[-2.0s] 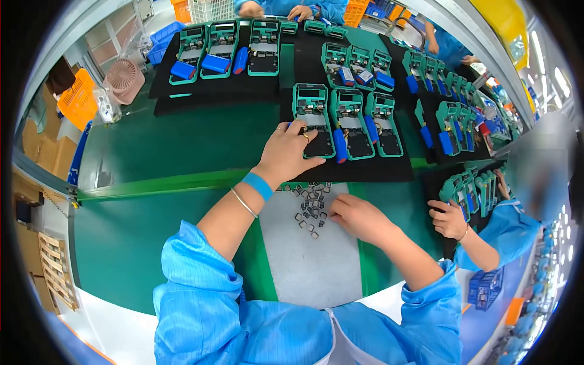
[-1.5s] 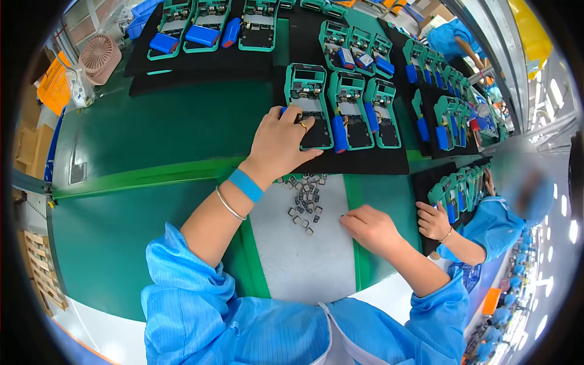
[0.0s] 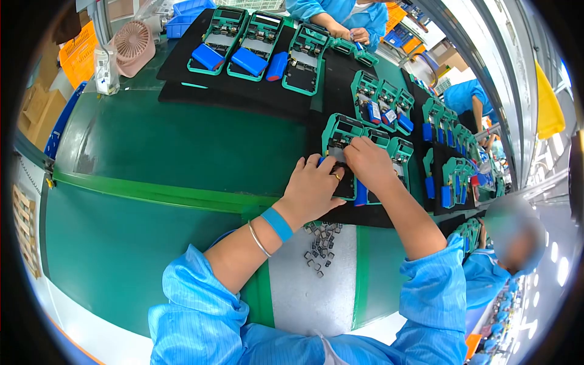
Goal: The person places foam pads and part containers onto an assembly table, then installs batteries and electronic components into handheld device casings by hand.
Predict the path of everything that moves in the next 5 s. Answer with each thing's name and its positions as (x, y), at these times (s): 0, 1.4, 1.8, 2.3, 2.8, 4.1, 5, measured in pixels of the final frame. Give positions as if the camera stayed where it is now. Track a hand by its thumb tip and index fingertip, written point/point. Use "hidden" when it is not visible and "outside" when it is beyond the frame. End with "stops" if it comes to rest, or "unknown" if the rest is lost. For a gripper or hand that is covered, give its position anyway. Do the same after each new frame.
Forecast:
black foam pad with three green casings: (376, 178) (357, 170) (359, 169) (369, 181) stops
left hand: (339, 201)/(339, 171) (284, 135)/(285, 119) (313, 159)/(307, 148) (321, 190)/(314, 169) (340, 209)/(348, 184) (372, 215)/(379, 194) (373, 215)/(379, 194)
right hand: (353, 160)/(353, 157) (413, 190)/(411, 188) (414, 192)/(411, 188) (351, 265)/(353, 260) (346, 270)/(345, 266) (356, 275)/(357, 271) (383, 179)/(382, 175)

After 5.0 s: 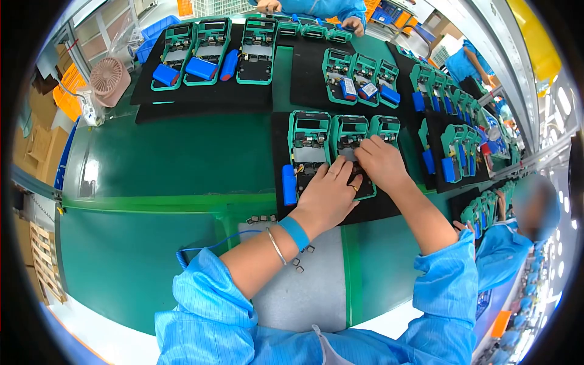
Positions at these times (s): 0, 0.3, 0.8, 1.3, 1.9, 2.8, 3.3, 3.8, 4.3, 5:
black foam pad with three green casings: (349, 164) (349, 164) (349, 164) (349, 164) (349, 164) (349, 164) (349, 164) (349, 164) (349, 164) (359, 175)
left hand: (354, 201)/(358, 177) (355, 202)/(357, 177) (354, 201)/(359, 176) (354, 202)/(360, 178) (385, 202)/(383, 180) (394, 191)/(394, 162) (393, 191)/(392, 162) (394, 191)/(394, 162) (400, 196)/(401, 161) (295, 188)/(299, 185)
right hand: (364, 160)/(362, 156) (365, 152)/(364, 149) (337, 238)/(336, 234) (309, 270)/(315, 266) (305, 278)/(305, 274) (397, 159)/(397, 156) (398, 156)/(397, 153) (391, 152)/(392, 148) (407, 153)/(413, 151) (423, 207)/(422, 204)

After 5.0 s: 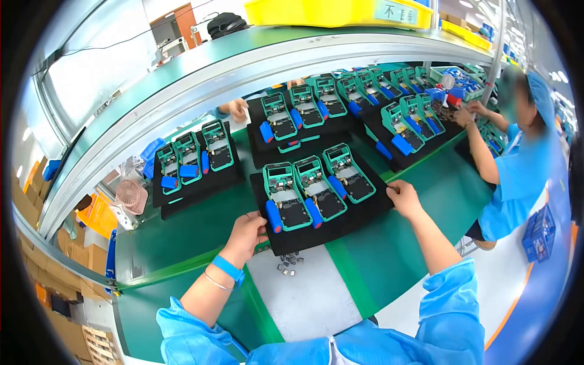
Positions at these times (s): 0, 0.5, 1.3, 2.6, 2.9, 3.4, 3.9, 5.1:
black foam pad with three green casings: (318, 193) (379, 239) (430, 191) stops
black foam pad with three green casings: (303, 111) (303, 111) (303, 111) (313, 152) (319, 170) stops
black foam pad with green casings and labelled batteries: (306, 141) (306, 141) (306, 141) (317, 192) (324, 213) (321, 218) stops
left hand: (265, 220)/(268, 217) (337, 284)/(339, 281) (392, 218)/(384, 207) (265, 215)/(268, 213) (265, 238)/(270, 234) (264, 234)/(254, 216) (298, 221)/(294, 196) (298, 218)/(294, 196)
right hand: (388, 190)/(390, 187) (440, 237)/(443, 229) (409, 220)/(412, 201) (362, 165)/(373, 166) (375, 187)/(383, 186) (308, 260)/(307, 255) (307, 256)/(307, 251) (295, 181)/(292, 180)

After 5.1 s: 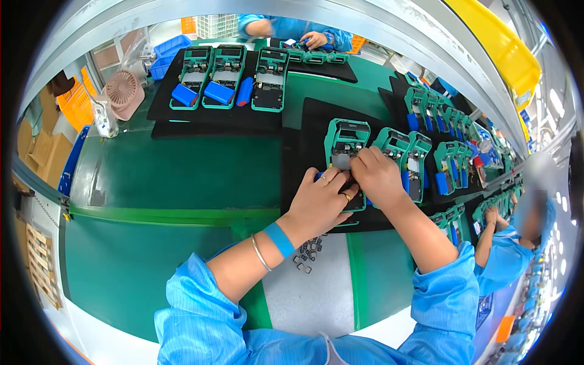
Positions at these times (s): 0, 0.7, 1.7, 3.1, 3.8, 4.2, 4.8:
left hand: (344, 215)/(355, 189) (345, 214)/(355, 189) (344, 212)/(354, 188) (379, 210)/(386, 183) stops
right hand: (360, 172)/(360, 170) (363, 161)/(362, 156) (313, 271)/(316, 269) (399, 171)/(401, 171) (397, 174)/(399, 173) (399, 167)/(401, 164) (322, 271)/(321, 264)

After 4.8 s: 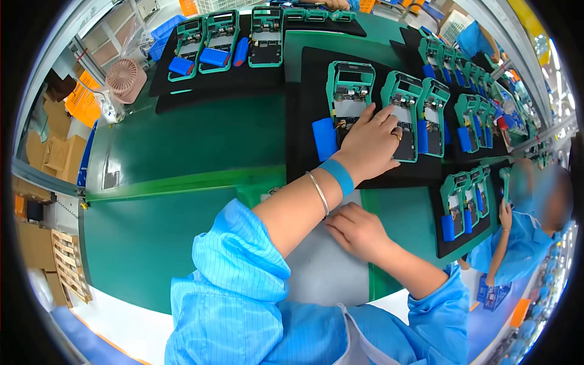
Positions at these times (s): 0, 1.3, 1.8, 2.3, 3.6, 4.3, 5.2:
black foam pad with three green casings: (392, 120) (392, 120) (392, 120) (392, 120) (440, 213) (455, 227) (443, 221)
left hand: (394, 161)/(398, 132) (429, 165)/(439, 136) (423, 157)/(429, 142) (423, 156)/(429, 142) (367, 250)/(363, 226) (413, 265)/(408, 257) (365, 174)/(354, 134)
right hand: (332, 232)/(330, 225) (444, 191)/(445, 183) (440, 125)/(442, 123) (441, 117)/(443, 115) (469, 210)/(468, 201) (477, 218)/(476, 213) (322, 223)/(327, 217)

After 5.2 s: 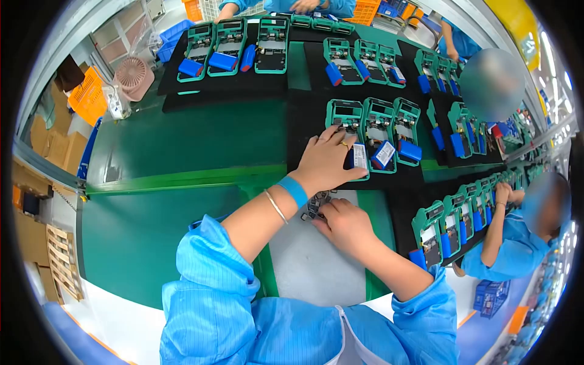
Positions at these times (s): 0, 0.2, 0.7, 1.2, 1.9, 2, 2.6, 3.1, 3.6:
green device casing: (346, 132) (346, 132) (346, 132) (339, 136) (336, 136) (336, 135) (336, 136) (332, 130) (331, 132)
blue battery pack: (360, 158) (358, 159) (324, 150) (306, 128) stops
left hand: (362, 174)/(351, 138) (363, 179)/(350, 140) (315, 120)/(321, 120) (341, 180)/(343, 152) (336, 179)/(341, 155) (336, 180)/(340, 156) (337, 179)/(341, 156) (330, 175)/(334, 153) (331, 174)/(335, 152)
right hand: (321, 220)/(326, 215) (331, 221)/(331, 215) (331, 217)/(332, 214) (359, 164)/(356, 158) (347, 139)/(346, 137) (348, 139)/(347, 136) (347, 136)/(346, 132) (333, 174)/(334, 170) (318, 224)/(320, 218)

